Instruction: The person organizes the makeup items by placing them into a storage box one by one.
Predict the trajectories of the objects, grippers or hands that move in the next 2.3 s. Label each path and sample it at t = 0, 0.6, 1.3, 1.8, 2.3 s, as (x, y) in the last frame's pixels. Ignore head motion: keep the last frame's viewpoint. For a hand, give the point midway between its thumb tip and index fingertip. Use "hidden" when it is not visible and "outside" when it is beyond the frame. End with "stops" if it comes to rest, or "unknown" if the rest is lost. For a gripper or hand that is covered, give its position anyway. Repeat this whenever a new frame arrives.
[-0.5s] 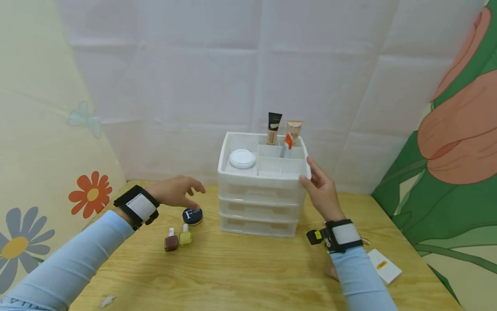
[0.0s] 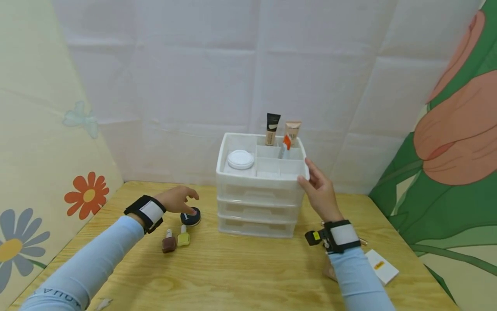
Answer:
navy-lidded round powder jar: (191, 217) (192, 216) (191, 216) (189, 206) (184, 185)
left hand: (207, 207) (207, 214) (206, 215) (204, 205) (200, 184)

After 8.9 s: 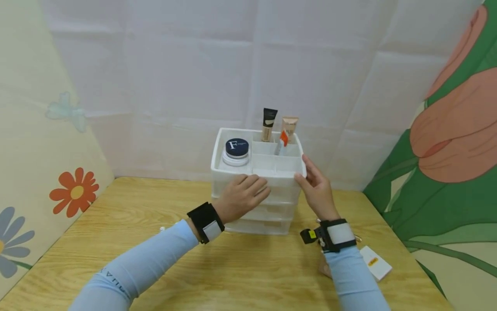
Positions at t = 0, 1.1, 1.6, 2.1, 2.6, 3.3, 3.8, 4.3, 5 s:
clear plastic drawer: (256, 190) (255, 198) (256, 208) (257, 217) stops
left hand: (275, 189) (276, 204) (278, 218) (280, 231) (281, 235) (276, 237) (239, 224) (206, 208) (195, 230)

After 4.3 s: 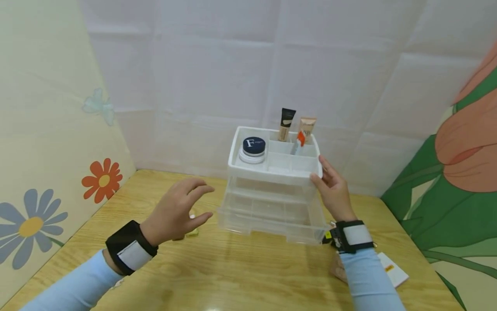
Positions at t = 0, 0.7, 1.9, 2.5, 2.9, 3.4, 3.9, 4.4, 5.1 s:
yellow nail polish bottle: (193, 230) (193, 230) (196, 226) (197, 225) (195, 215) (196, 193) (219, 181) (255, 185) (291, 202)
left hand: (222, 203) (209, 224) (207, 233) (208, 230) (208, 219) (211, 198) (233, 186) (269, 192) (303, 210)

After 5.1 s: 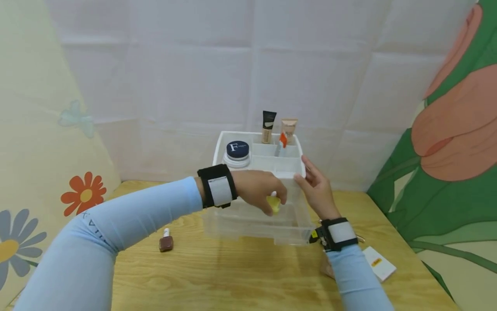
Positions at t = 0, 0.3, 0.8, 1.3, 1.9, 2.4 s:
yellow nail polish bottle: (273, 203) (282, 208) (289, 215) (291, 217) (289, 217) (287, 216)
left hand: (288, 210) (295, 215) (301, 221) (303, 223) (305, 217) (296, 205)

